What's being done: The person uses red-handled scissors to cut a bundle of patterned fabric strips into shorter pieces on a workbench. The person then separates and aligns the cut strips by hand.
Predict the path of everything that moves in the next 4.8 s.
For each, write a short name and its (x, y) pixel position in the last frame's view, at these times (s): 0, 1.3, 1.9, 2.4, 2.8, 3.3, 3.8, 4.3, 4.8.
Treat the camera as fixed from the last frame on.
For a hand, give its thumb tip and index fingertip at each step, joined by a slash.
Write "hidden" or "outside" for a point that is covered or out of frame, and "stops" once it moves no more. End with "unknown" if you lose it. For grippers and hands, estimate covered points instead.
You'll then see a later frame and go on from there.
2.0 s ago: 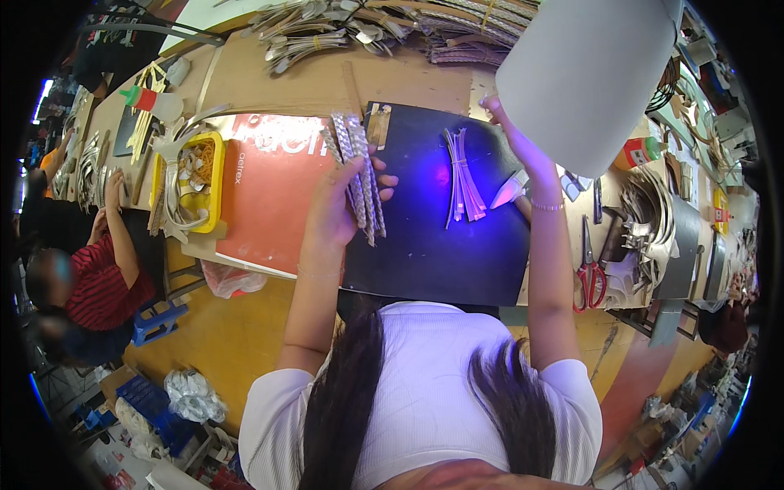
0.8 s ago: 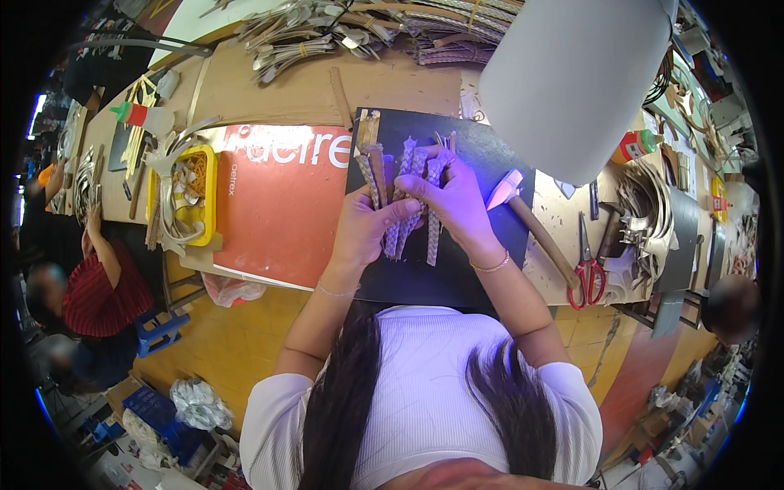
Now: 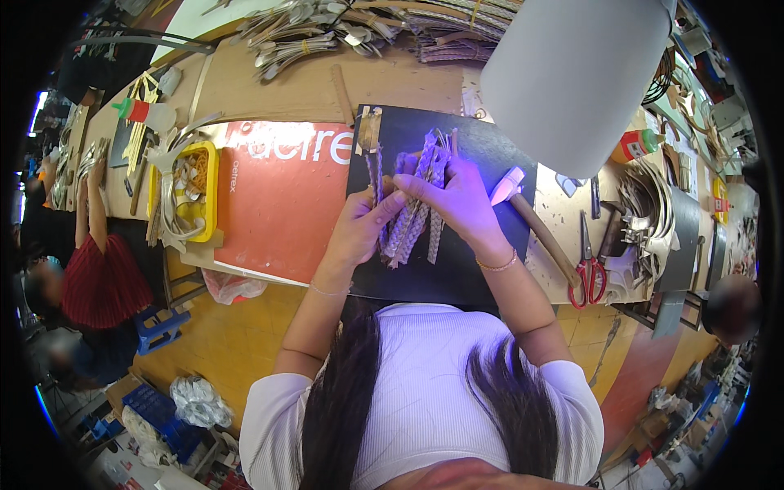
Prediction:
red-handled scissors: (587, 265) (590, 260) (602, 262) (525, 247) (496, 232) (498, 231) (492, 230) (497, 228) (512, 232)
bundle of patterned fabric strips: (407, 200) (424, 203) (423, 201) (430, 189) (434, 192) (441, 196) (440, 195) (441, 196) (418, 176)
left hand: (395, 189)/(410, 186) (445, 213)/(439, 205) (444, 211)/(441, 204) (459, 191)/(455, 189) (461, 193)/(457, 188) (470, 192)/(470, 195) (468, 191)/(469, 193) (469, 193)/(469, 195) (449, 179)/(447, 180)
right hand: (402, 178)/(405, 166) (590, 267)/(598, 258) (594, 278)/(609, 270) (523, 263)/(484, 241) (475, 252)/(459, 234) (468, 245)/(462, 236) (466, 239)/(457, 237) (472, 241)/(462, 230) (492, 246)/(472, 237)

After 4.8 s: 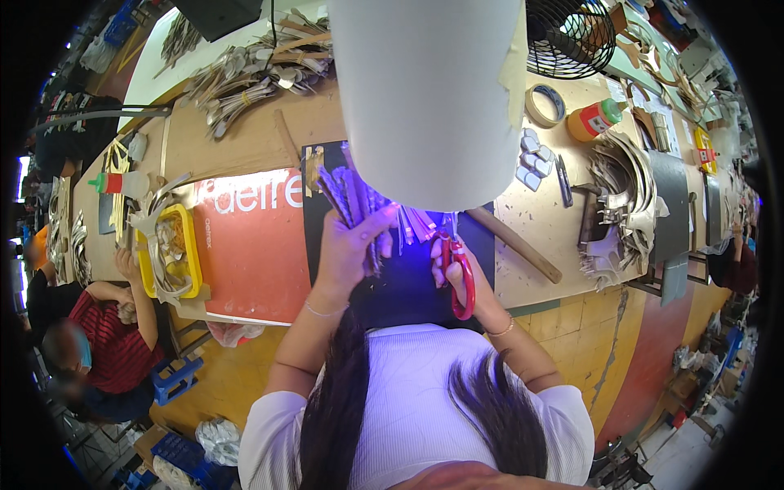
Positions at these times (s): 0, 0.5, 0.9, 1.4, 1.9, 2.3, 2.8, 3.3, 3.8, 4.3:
red-handled scissors: (454, 252) (459, 257) (458, 210) (433, 223) (404, 237) (405, 238) (410, 237) (419, 239) (447, 215) hidden
bundle of patterned fabric strips: (360, 211) (345, 141) (361, 196) (316, 205) (354, 206) (360, 211) (366, 211) (373, 215) (372, 219) (304, 216)
left hand: (390, 208)/(391, 208) (377, 134)/(373, 133) (380, 196)/(378, 190) (333, 207)/(327, 201) (368, 201)/(367, 180) (375, 204)/(374, 190) (381, 204)/(381, 195) (389, 204)/(388, 194) (382, 218)/(383, 205) (321, 213)/(318, 199)
right hand: (447, 265)/(434, 255) (442, 260)/(441, 257) (433, 183)/(435, 176) (457, 109)/(449, 109) (395, 261)/(389, 238) (389, 265)/(389, 241) (388, 266)/(397, 244) (396, 252)/(411, 254) (415, 184)/(420, 183) (444, 104)/(435, 109)

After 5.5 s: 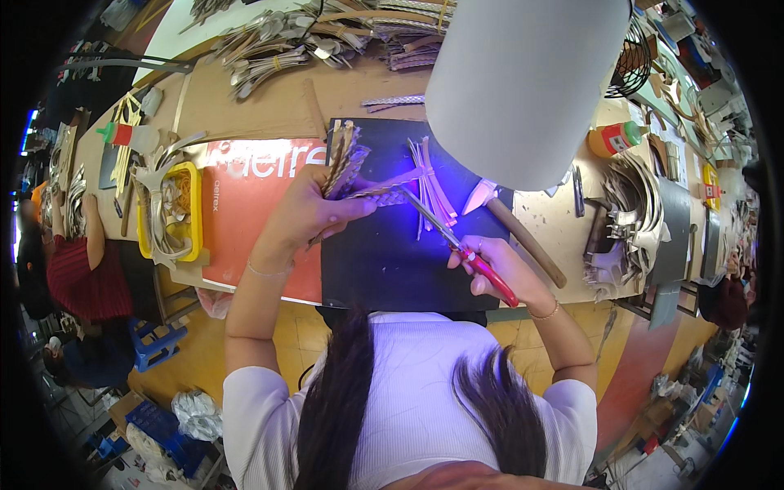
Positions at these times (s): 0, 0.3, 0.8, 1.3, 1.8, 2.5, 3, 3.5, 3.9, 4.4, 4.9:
red-handled scissors: (466, 252) (464, 252) (465, 252) (483, 233) (500, 238) (476, 233) (477, 249) (476, 256) (472, 258) (487, 238) (533, 199)
bundle of patterned fabric strips: (345, 180) (353, 180) (358, 178) (354, 148) (384, 82) (353, 156) (358, 171) (359, 171) (360, 172) (370, 113) (402, 192)
left hand: (373, 207)/(371, 195) (375, 214)/(379, 199) (381, 212)/(384, 197) (384, 170)/(375, 166) (404, 91)/(393, 84) (382, 174)/(377, 176) (380, 199)/(379, 201) (380, 205)/(386, 200) (380, 205)/(387, 199) (395, 122)/(393, 116) (424, 222)/(424, 213)
right hand: (464, 294)/(459, 263) (464, 299)/(459, 264) (453, 293)/(473, 269) (480, 252)/(482, 259) (505, 246)/(488, 260) (461, 260)/(472, 251) (471, 284)/(477, 267) (469, 289)/(476, 272) (455, 281)/(484, 274) (473, 251)/(487, 260) (466, 210)/(495, 205)

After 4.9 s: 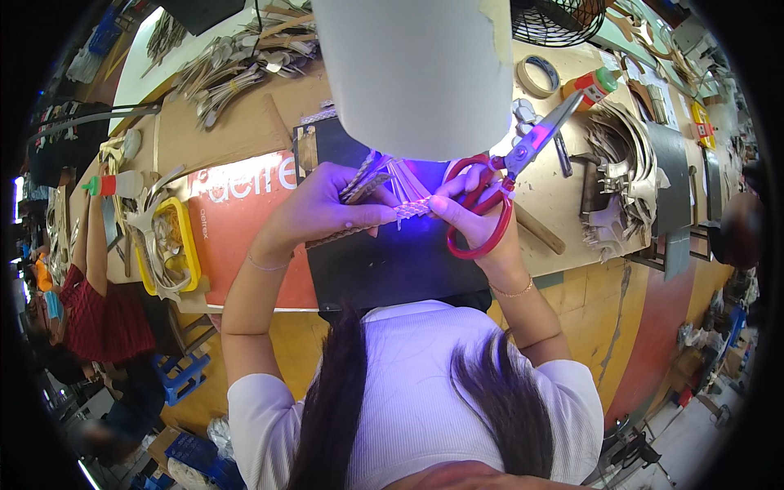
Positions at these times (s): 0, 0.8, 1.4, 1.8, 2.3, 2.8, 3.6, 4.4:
red-handled scissors: (505, 171) (507, 173) (537, 179) (468, 221) (422, 223) (423, 222) (449, 213) (430, 214)
bundle of patterned fabric strips: (365, 192) (370, 192) (321, 93) (325, 153) (363, 197) (365, 196) (333, 133) (330, 151)
left hand: (392, 218)/(393, 208) (390, 217)/(389, 210) (347, 88)/(343, 88) (351, 151)/(348, 163) (375, 171)/(381, 172) (379, 176)/(382, 175) (356, 124)/(354, 119) (358, 122)/(360, 131)
right hand: (435, 198)/(466, 186) (441, 199)/(465, 188) (484, 187)/(492, 189) (448, 229)/(438, 218) (401, 250)/(408, 224) (397, 252)/(412, 226) (445, 216)/(440, 230) (421, 221)/(421, 230)

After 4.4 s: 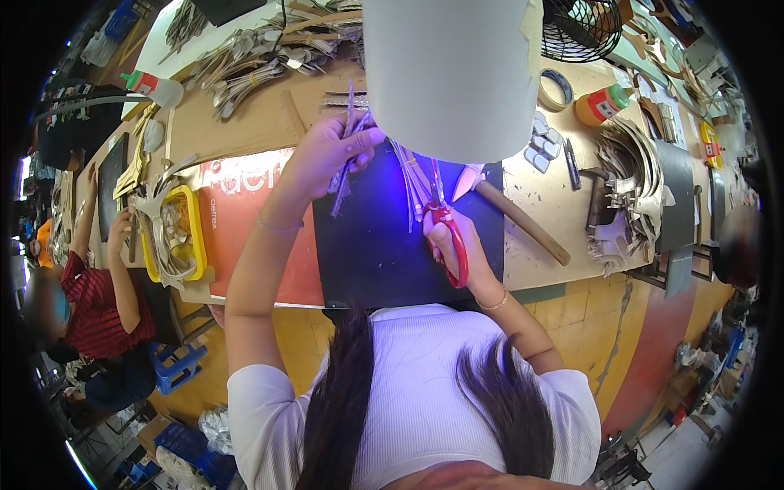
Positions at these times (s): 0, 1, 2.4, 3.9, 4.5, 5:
red-handled scissors: (442, 218) (440, 217) (458, 238) (464, 248) (473, 219) (472, 240)
bundle of patterned fabric strips: (348, 149) (395, 190) (360, 150) (367, 180) (361, 171) (365, 169)
left hand: (378, 123)/(379, 133) (411, 146)/(412, 145) (379, 158)/(378, 151) (378, 185)/(386, 176) (376, 169)/(381, 172) (380, 170)/(390, 169)
right hand: (434, 224)/(432, 234) (412, 227)/(428, 221) (442, 253)/(451, 247) (456, 278)/(462, 261) (461, 248)/(497, 214) (458, 272)/(479, 252)

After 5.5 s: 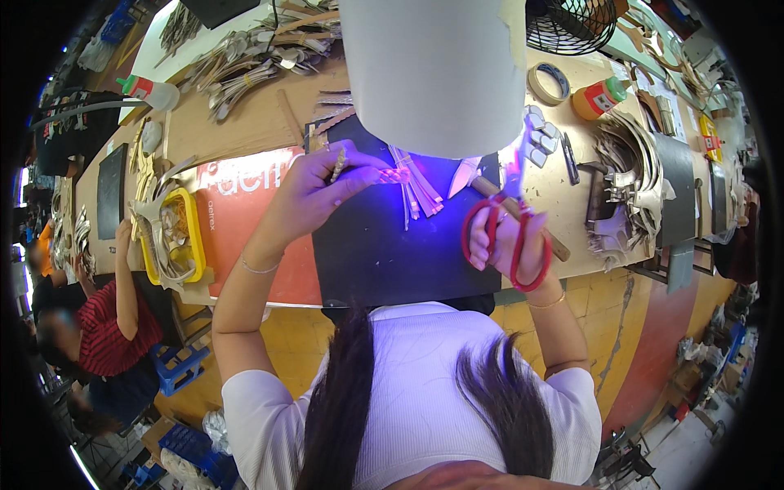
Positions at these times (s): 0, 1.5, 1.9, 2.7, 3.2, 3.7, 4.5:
red-handled scissors: (510, 208) (497, 219) (537, 163) (542, 197) (479, 244) stops
bundle of patterned fabric strips: (358, 171) hidden hidden (360, 141) (393, 180) (405, 174) (411, 174)
left hand: (373, 173)/(382, 171) (363, 101)/(366, 91) (351, 101)/(344, 93) (384, 141)/(387, 139) (410, 189)/(414, 180) (429, 183)/(431, 177) (436, 187)/(439, 182)
right hand: (551, 208)/(480, 230) (521, 216)/(477, 241) (521, 176)/(556, 161) (528, 230)/(539, 194) (473, 283)/(474, 259) (462, 267)/(493, 261) (474, 274)/(480, 261)

